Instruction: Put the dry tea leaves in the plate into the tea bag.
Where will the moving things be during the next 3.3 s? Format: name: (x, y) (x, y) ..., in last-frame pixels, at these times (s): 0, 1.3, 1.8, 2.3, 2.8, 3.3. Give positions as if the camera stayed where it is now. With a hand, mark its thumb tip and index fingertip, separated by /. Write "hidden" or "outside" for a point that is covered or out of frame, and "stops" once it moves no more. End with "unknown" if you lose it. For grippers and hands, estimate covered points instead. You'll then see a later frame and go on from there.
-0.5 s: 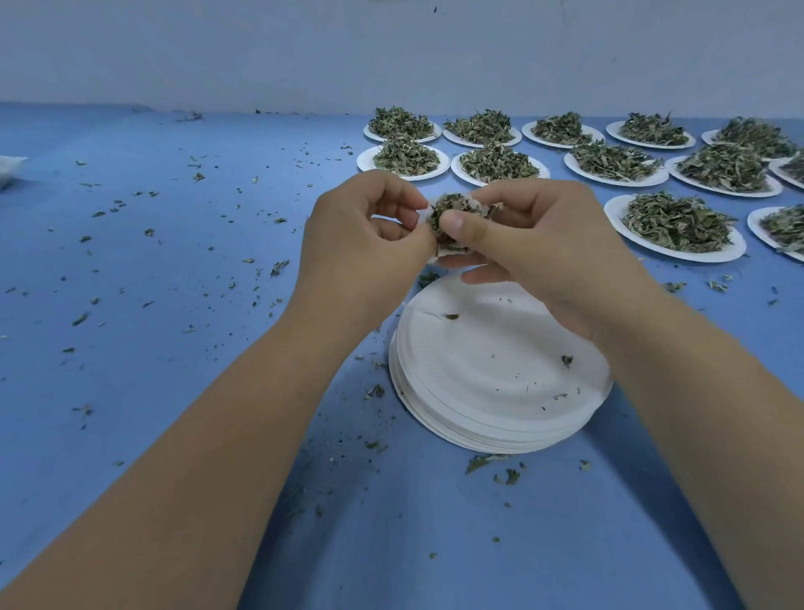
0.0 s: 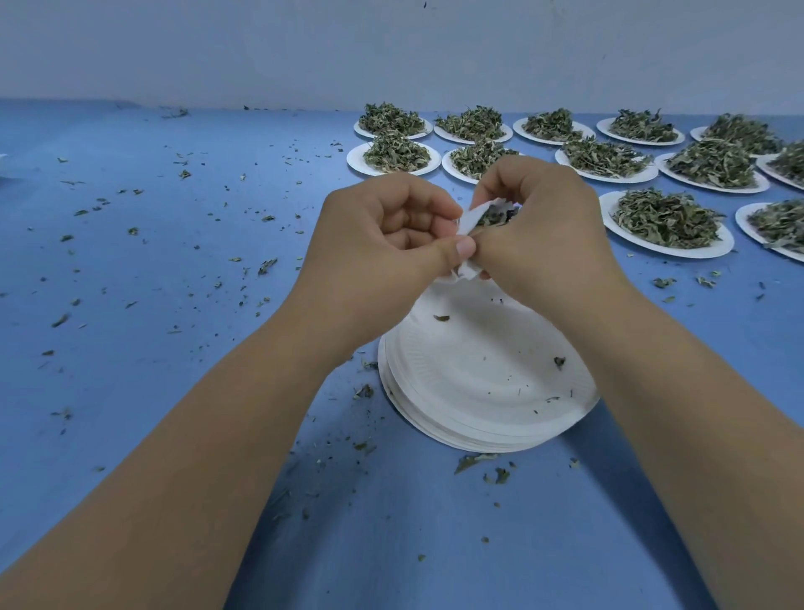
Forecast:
white tea bag filled with dry leaves: (475, 241) (454, 240) (418, 233) (370, 216) (173, 141) outside
left hand: (458, 248)/(451, 221) (441, 240)/(442, 207) (397, 207)/(396, 181) (336, 182)/(333, 149) (58, 70)/(57, 63) outside
right hand: (468, 240)/(476, 219) (446, 234)/(452, 223) (414, 210)/(419, 182) (373, 279)/(360, 147) (144, 163)/(193, 126) outside/(8, 119)

